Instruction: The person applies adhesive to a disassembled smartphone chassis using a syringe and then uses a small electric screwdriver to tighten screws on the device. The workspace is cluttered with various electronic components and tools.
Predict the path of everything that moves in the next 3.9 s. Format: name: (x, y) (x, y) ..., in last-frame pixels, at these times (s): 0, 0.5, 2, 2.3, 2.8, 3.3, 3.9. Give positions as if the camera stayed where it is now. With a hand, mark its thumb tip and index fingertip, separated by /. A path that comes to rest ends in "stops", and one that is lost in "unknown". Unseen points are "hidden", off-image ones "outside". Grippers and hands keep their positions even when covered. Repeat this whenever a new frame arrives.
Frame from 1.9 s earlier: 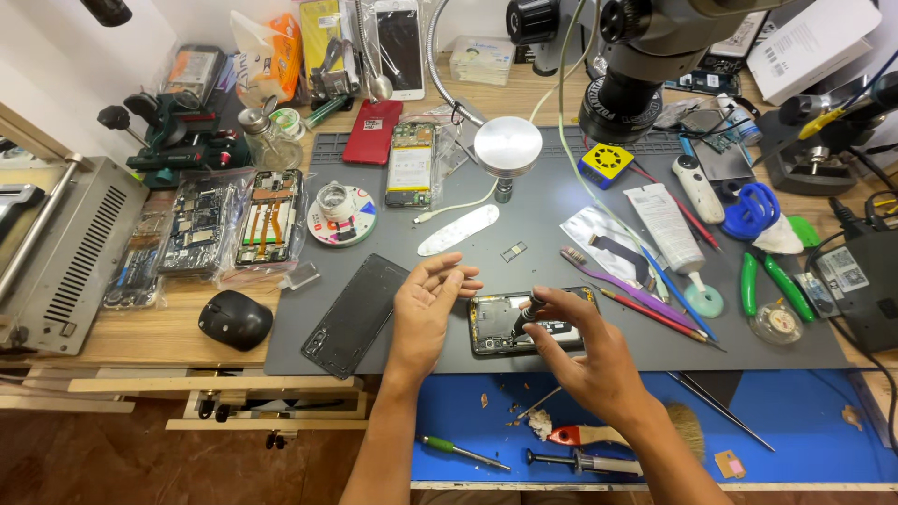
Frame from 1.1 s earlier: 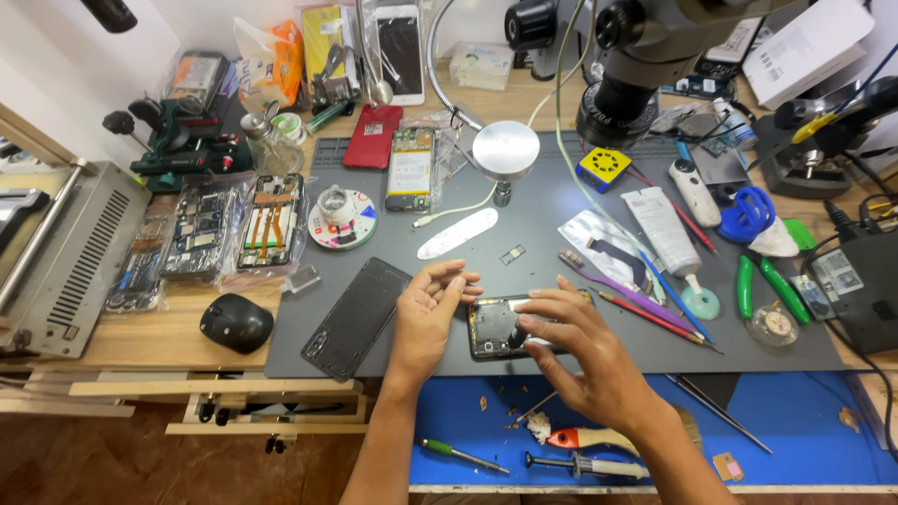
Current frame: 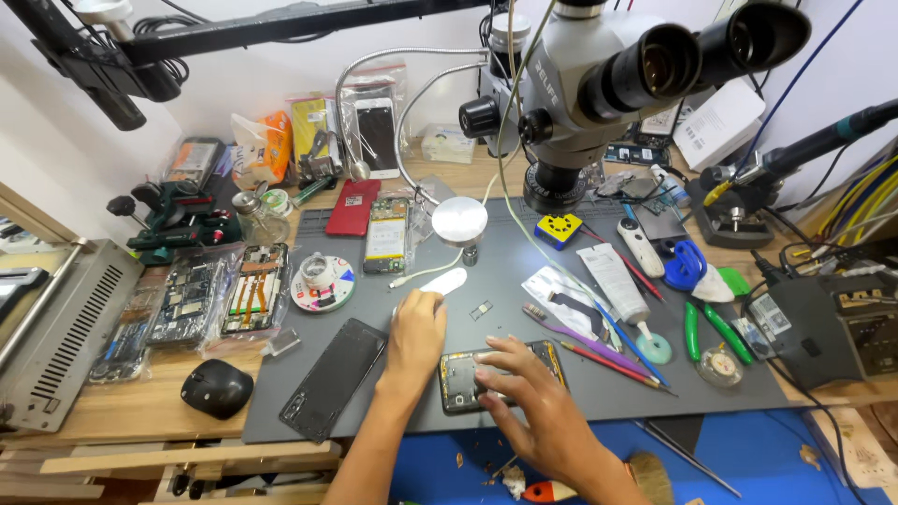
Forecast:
dark gray precision screwdriver: (481, 389) (489, 383) (532, 362) (529, 366) (517, 366) (492, 354) (471, 351)
left hand: (442, 309)/(441, 302) (441, 310)/(440, 307) (478, 385)/(461, 370) (485, 390)/(468, 377) (482, 385)/(465, 347) (423, 345)/(426, 330) (426, 348)/(434, 337)
right hand: (486, 400)/(480, 381) (491, 398)/(487, 376) (542, 371)/(567, 337) (534, 380)/(563, 347) (522, 382)/(551, 343) (495, 374)/(506, 332) (482, 372)/(475, 332)

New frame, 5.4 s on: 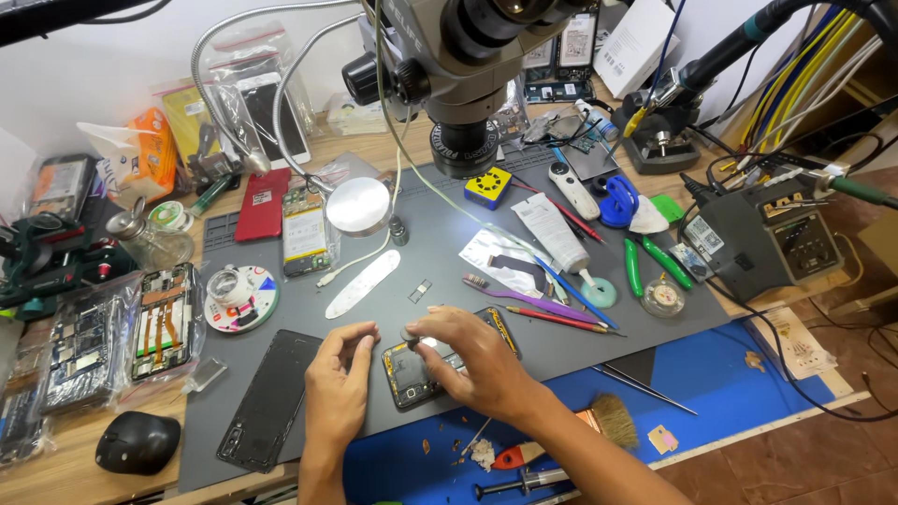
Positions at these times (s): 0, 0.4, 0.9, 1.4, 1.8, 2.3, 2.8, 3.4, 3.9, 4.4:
dark gray precision screwdriver: (414, 344) (551, 277) (535, 292) (535, 274) (517, 290) (523, 303) (524, 295) (526, 307) (520, 308) (518, 302)
black phone back cover: (271, 400) (271, 400) (271, 400) (271, 400) (271, 400) (271, 400) (271, 400) (271, 400) (271, 400) (277, 379)
purple toothbrush: (528, 299) (528, 299) (506, 290) (514, 266) (521, 246) (527, 265) stops
left hand: (367, 343)/(375, 329) (367, 344)/(374, 330) (366, 343)/(372, 329) (366, 343)/(374, 329) (358, 342)/(364, 329) (360, 339)/(363, 325) (350, 310)/(355, 303) (330, 290)/(340, 275) (327, 296)/(338, 282) (286, 356)/(241, 314)
right hand: (423, 352)/(415, 329) (560, 286)/(545, 252) (536, 302)/(532, 284) (550, 279)/(545, 260) (520, 291)/(520, 274) (520, 313)/(509, 285) (519, 305)/(513, 289) (518, 317)/(512, 298) (509, 313)/(507, 290) (509, 303)/(506, 287)

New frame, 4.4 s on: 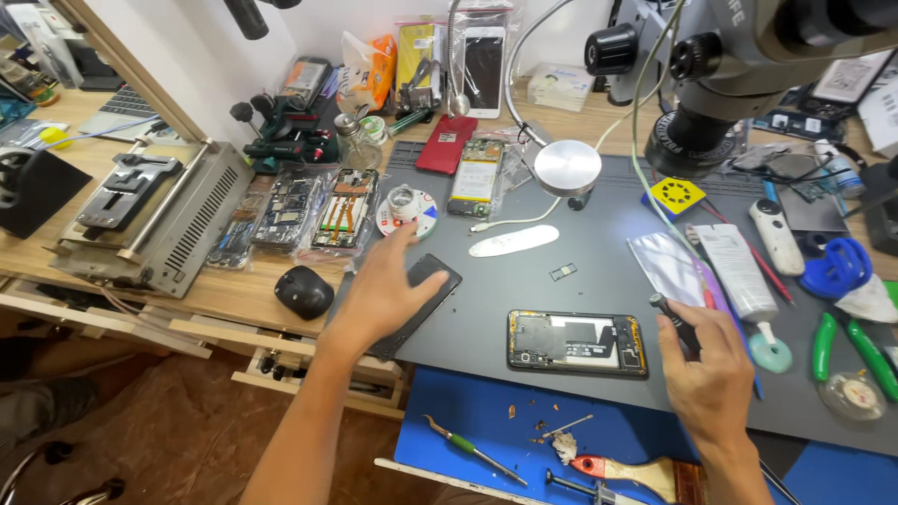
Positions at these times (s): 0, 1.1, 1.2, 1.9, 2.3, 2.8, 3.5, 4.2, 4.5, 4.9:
dark gray precision screwdriver: (678, 323) (675, 332) (678, 332) (680, 326) (676, 323) (689, 328) (626, 262) (605, 283) stops
yellow and blue magnetizer block: (675, 196) (675, 196) (675, 196) (675, 196) (675, 196) (675, 196) (675, 196) (695, 196) (715, 201) (715, 201)
left hand: (444, 275)/(418, 226) (429, 312)/(438, 295) (444, 314)/(447, 295) (489, 296)/(497, 298) (485, 290)/(496, 302) (494, 287)/(490, 310) (489, 293)/(484, 313) (476, 289)/(491, 281) (493, 293)/(494, 300) (482, 287)/(495, 294)
right hand: (667, 319)/(671, 303) (663, 325)/(668, 309) (668, 326)/(672, 314) (669, 318)/(672, 309) (675, 323)/(676, 311) (683, 318)/(689, 300) (620, 270)/(627, 258) (685, 206)/(711, 182) (700, 213)/(710, 200) (675, 210)/(670, 214)

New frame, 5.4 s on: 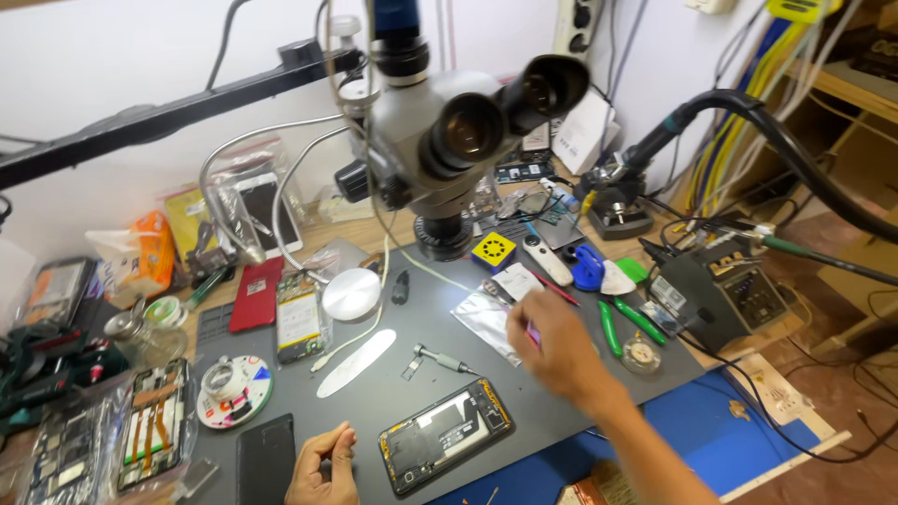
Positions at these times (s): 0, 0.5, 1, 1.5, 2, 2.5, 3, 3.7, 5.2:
dark gray precision screwdriver: (445, 361) (445, 361) (445, 361) (445, 361) (454, 343) (426, 399) (412, 421) (398, 414) (378, 441)
left hand: (345, 431)/(350, 426) (337, 442)/(367, 473) (372, 462)/(385, 466) (351, 425)/(357, 430) (355, 429)/(368, 431) (373, 454)/(389, 453) (376, 463)/(387, 459) (346, 466)/(345, 435) (353, 456)/(358, 433)
right hand: (510, 321)/(514, 331) (382, 440)/(389, 441) (389, 465)/(378, 461) (471, 370)/(462, 362) (451, 356)/(450, 345) (424, 420)/(453, 364) (412, 443)/(438, 392) (400, 442)/(408, 390) (387, 444)/(374, 414)

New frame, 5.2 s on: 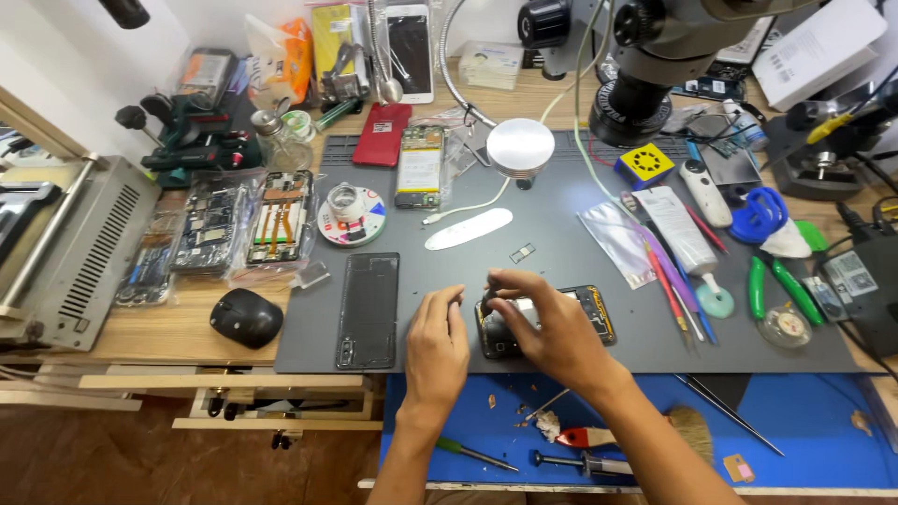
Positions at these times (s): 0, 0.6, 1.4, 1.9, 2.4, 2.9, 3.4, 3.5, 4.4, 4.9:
dark gray precision screwdriver: (490, 299) (505, 282) (499, 293) (482, 304) (477, 299) (478, 298) (651, 294) (689, 304) (628, 253) (635, 261)
left hand: (453, 306)/(463, 288) (450, 315)/(467, 301) (460, 315)/(472, 296) (453, 319)/(459, 289) (453, 320)/(466, 291) (457, 319)/(467, 289) (451, 324)/(459, 293) (451, 321)/(458, 290) (461, 326)/(464, 290) (448, 310)/(457, 289)
right hand: (496, 305)/(495, 273) (513, 294)/(525, 258) (503, 309)/(502, 282) (506, 306)/(491, 290) (492, 309)/(481, 293) (493, 308)/(489, 282) (644, 315)/(692, 301) (674, 319)/(735, 313) (625, 269)/(656, 242) (629, 270)/(671, 251)

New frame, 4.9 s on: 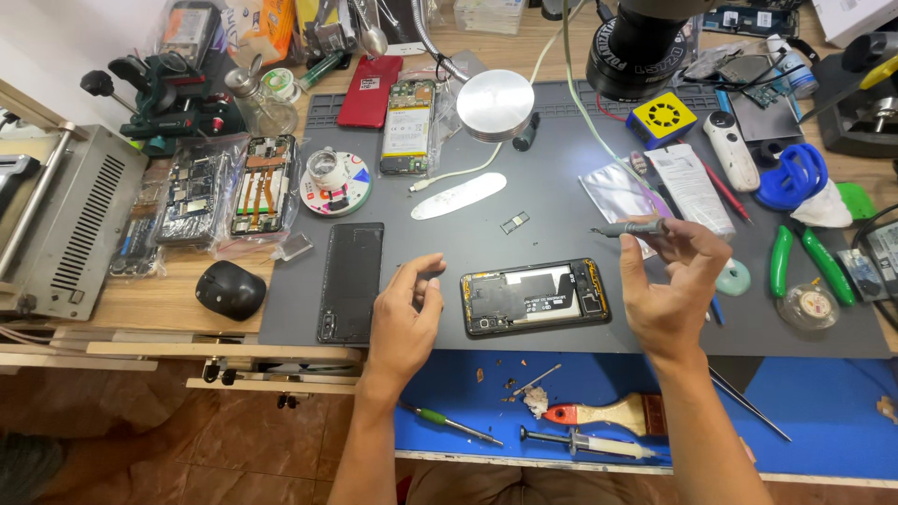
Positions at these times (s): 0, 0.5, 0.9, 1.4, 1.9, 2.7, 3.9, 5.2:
dark gray precision screwdriver: (633, 229) (626, 228) (627, 235) (638, 235) (629, 241) (608, 229) (608, 229) hidden
purple toothbrush: (657, 201) (657, 201) (657, 201) (657, 201) (657, 201) (657, 201) (672, 190) (701, 216)
left hand: (431, 281)/(441, 258) (434, 284)/(443, 262) (445, 268)/(454, 250) (434, 266)/(441, 251) stops
right hand: (627, 239)/(675, 218) (623, 236)/(651, 219) (612, 239)/(632, 240) (621, 233)/(639, 244) (614, 235)/(631, 247) (626, 241)/(632, 228) (630, 235)/(645, 232) (562, 213)/(571, 228)

